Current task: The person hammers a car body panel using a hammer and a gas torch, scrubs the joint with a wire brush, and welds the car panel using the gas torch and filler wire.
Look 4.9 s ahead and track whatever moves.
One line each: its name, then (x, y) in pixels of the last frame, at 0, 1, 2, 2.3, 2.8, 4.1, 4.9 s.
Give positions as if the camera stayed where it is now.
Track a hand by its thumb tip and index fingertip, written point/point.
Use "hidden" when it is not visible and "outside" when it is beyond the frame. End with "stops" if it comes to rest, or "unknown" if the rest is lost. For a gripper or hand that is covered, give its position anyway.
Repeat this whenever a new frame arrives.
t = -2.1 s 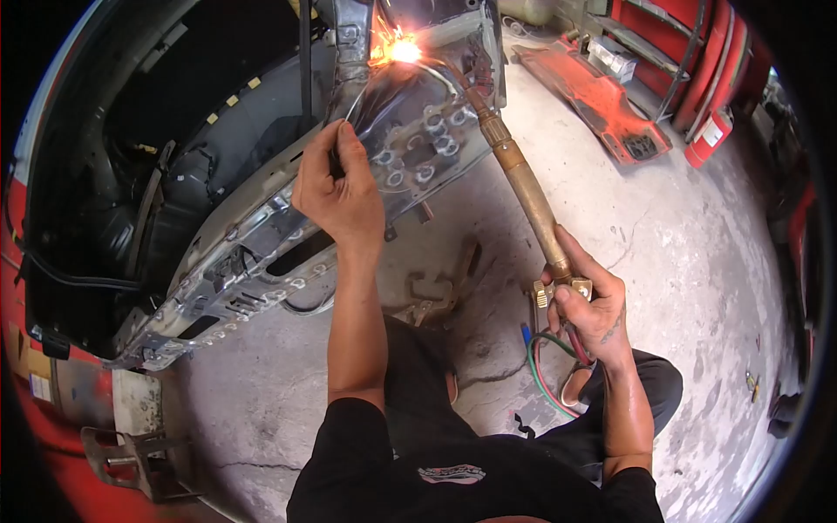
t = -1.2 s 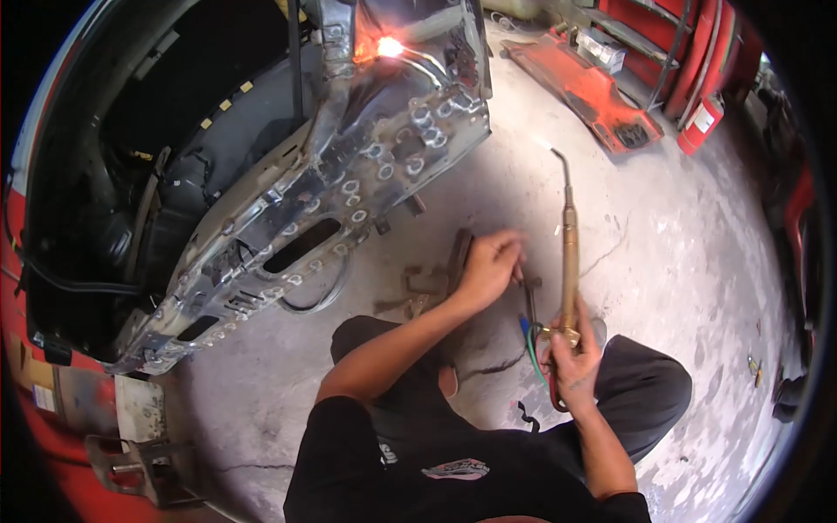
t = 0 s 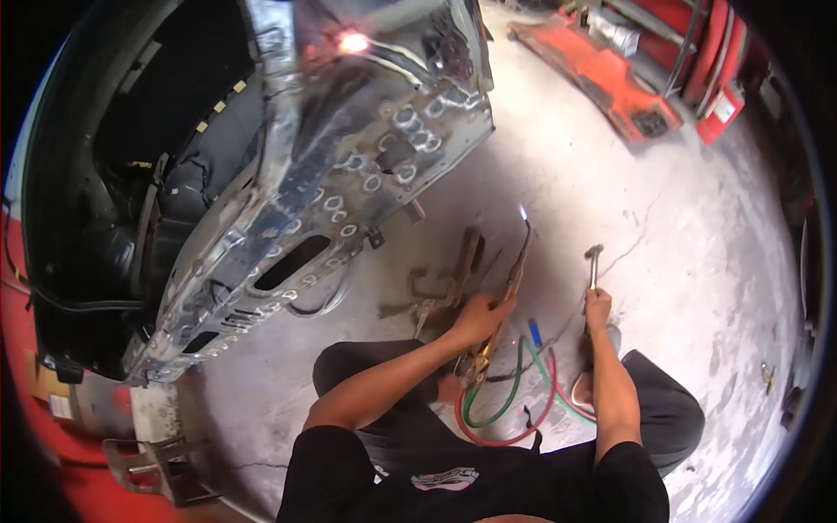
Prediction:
brass gas torch: (505, 301) (520, 308) (526, 305) (524, 307) (521, 303) (595, 290) (681, 254)
metal hammer: (594, 271) (354, 18) (393, 13) (446, 49) (457, 95) (514, 311) (514, 311)
left hand: (513, 300)/(498, 316) (530, 301)/(517, 323) (534, 298)/(527, 319) (532, 301)/(525, 322) (529, 298)/(518, 324) (519, 290)/(526, 280) (467, 276)/(459, 253)
right hand: (588, 287)/(587, 292) (436, 19)/outside (460, 40)/outside (503, 108)/(472, 54) (465, 164)/(470, 103) (600, 348)/(594, 338) (677, 310)/(661, 295)

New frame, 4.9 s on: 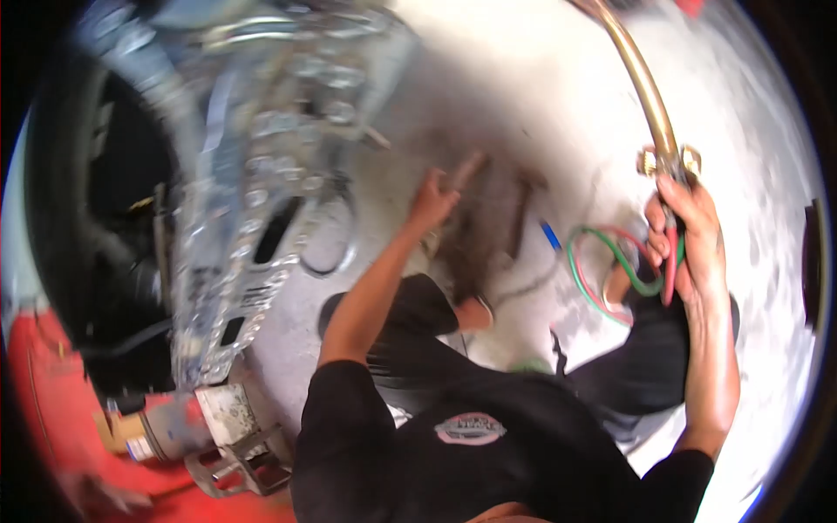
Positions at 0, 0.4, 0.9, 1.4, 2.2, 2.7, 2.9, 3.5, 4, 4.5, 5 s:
brass gas torch: (650, 98) (673, 86) (685, 71) (702, 90) (733, 111) (735, 119) (733, 108) (713, 100) (705, 91) (705, 89) (700, 84)
wooden wire brush: (460, 177) (171, 180) (173, 78) (137, 77) (153, 88) (162, 93) (202, 29) (218, 102) (257, 50) (184, 112) (126, 164)
left hand: (449, 192)/(437, 172) (190, 260)/(169, 228) (163, 131)/(163, 88) (110, 138)/(126, 69) (124, 144)/(134, 85) (142, 146)/(148, 105) (177, 89)/(178, 54) (224, 183)/(214, 134) (208, 136)/(237, 62) (186, 189)/(172, 142) (117, 235)/(136, 224)
right hand: (665, 172)/(645, 158) (683, 188)/(663, 172) (689, 177)/(663, 157) (708, 196)/(680, 169) (722, 221)/(699, 185) (727, 218)/(701, 192) (718, 211)/(696, 181) (708, 209)/(687, 173) (693, 199)/(673, 163) (700, 201)/(677, 162) (702, 202)/(678, 164)

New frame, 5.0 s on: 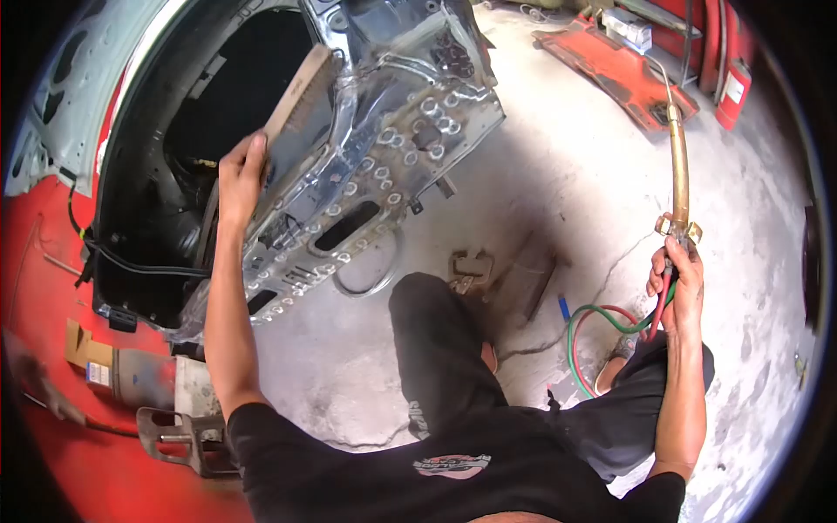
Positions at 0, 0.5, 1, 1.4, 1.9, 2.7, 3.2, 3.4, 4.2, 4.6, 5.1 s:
brass gas torch: (679, 163) (676, 170) (671, 161) (660, 160) (670, 159) (693, 175) (667, 156) (645, 166) (609, 147) (610, 147) (596, 99)
wooden wire brush: (292, 99) (332, 99) (321, 102) (323, 78) (381, 58) (394, 119) (354, 102) (386, 50) (379, 88) (399, 142) (350, 215)
left hand: (259, 141)/(270, 147) (333, 62)/(342, 82) (310, 98)/(315, 111) (307, 118)/(323, 89) (366, 88)/(377, 65) (371, 170)/(394, 135) (335, 153)/(353, 114) (372, 87)/(376, 67) (362, 102)/(374, 65) (347, 103)/(353, 72) (238, 169)/(252, 160)
right hand: (674, 234)/(664, 219) (671, 232)/(664, 220) (665, 233)/(660, 218) (657, 233)/(650, 217) (662, 237)/(655, 216) (681, 248)/(674, 222) (660, 239)/(651, 213) (637, 247)/(631, 222) (613, 196)/(607, 192) (614, 200)/(610, 201) (618, 137)/(616, 146)

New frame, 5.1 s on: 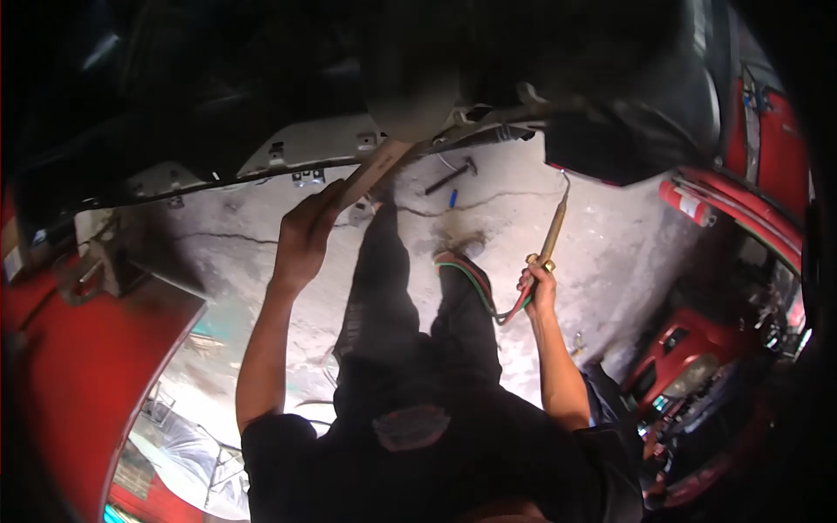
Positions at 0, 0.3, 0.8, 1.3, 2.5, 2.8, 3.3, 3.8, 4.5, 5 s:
brass gas torch: (553, 231) (541, 239) (547, 231) (549, 243) (509, 232) (459, 230) (439, 214) (468, 177) (465, 171) (435, 183)
wooden wire brush: (370, 173) (408, 108) (462, 116) (437, 119) (366, 286) (395, 272) (381, 211) stops
green stool with white seat: (384, 273) (384, 273) (384, 273) (384, 273) (384, 273) (384, 273) (384, 273) (406, 282) (473, 259) (473, 259)
left hand: (334, 210)/(337, 185) (347, 119)/(363, 100) (405, 117)/(419, 102) (377, 115)/(395, 101) (386, 313)/(384, 315) (403, 285)/(407, 290) (376, 235)/(379, 238) (394, 296)/(387, 284) (441, 286)/(438, 284) (425, 271)/(423, 269)
right hand: (532, 266)/(531, 259) (521, 282)/(521, 272) (520, 275)/(521, 264) (523, 285)/(523, 276) (523, 272)/(522, 265) (482, 263)/(485, 257) (464, 247)/(464, 240) (496, 201)/(489, 190) (491, 187)/(483, 173) (476, 190)/(460, 178)

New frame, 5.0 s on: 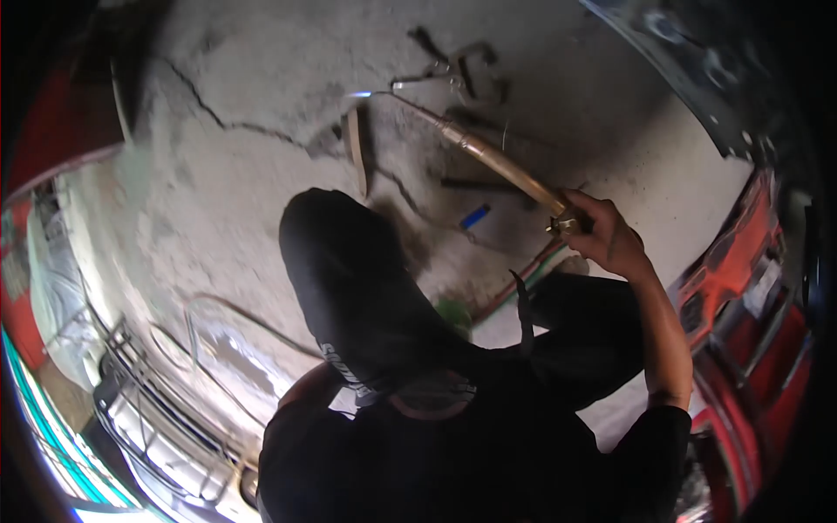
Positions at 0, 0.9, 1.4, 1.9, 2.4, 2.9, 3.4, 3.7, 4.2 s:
brass gas torch: (504, 166) outside outside (536, 483) (578, 473) (655, 306) (654, 255) (664, 255) (649, 253)
left hand: (368, 295)/(367, 290) (351, 394)/(333, 396) (385, 431)/(370, 427) (510, 439)/(508, 426) outside outside (516, 198)/(515, 194) (520, 191)/(522, 185) (498, 176)/(502, 166)
right hand: (570, 235)/(556, 193) (494, 492)/(496, 471) (487, 493)/(489, 478) (527, 465)/(532, 444) (540, 490)/(558, 441) (630, 381)/(634, 315) (638, 361)/(650, 302) (634, 372)/(644, 312) (618, 380)/(632, 307)

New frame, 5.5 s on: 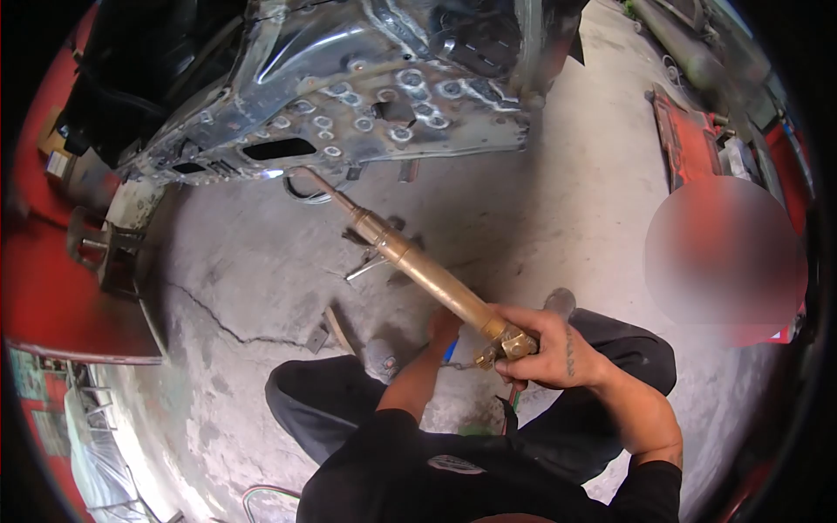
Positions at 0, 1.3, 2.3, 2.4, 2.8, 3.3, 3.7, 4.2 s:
brass gas torch: (434, 278) (579, 351) (652, 195) (641, 183) (625, 185) (642, 151) (659, 142) (632, 127)
thin filler wire: hidden (261, 118) (206, 65) (211, 61) (181, 86) (217, 88) (218, 70) (225, 71)
left hand: (462, 310)/(458, 304) (282, 252)/(280, 204) (199, 187)/(210, 164) (205, 173)/(217, 158) (180, 202)/(194, 201) (185, 168)/(193, 170) (180, 139)/(188, 142) (190, 138)/(196, 143)
right hand: (504, 367)/(477, 318) (592, 479)/(565, 384) (686, 349)/(669, 215) (684, 337)/(665, 208) (670, 332)/(655, 209) (702, 313)/(676, 180) (722, 298)/(694, 168) (703, 271)/(673, 157)

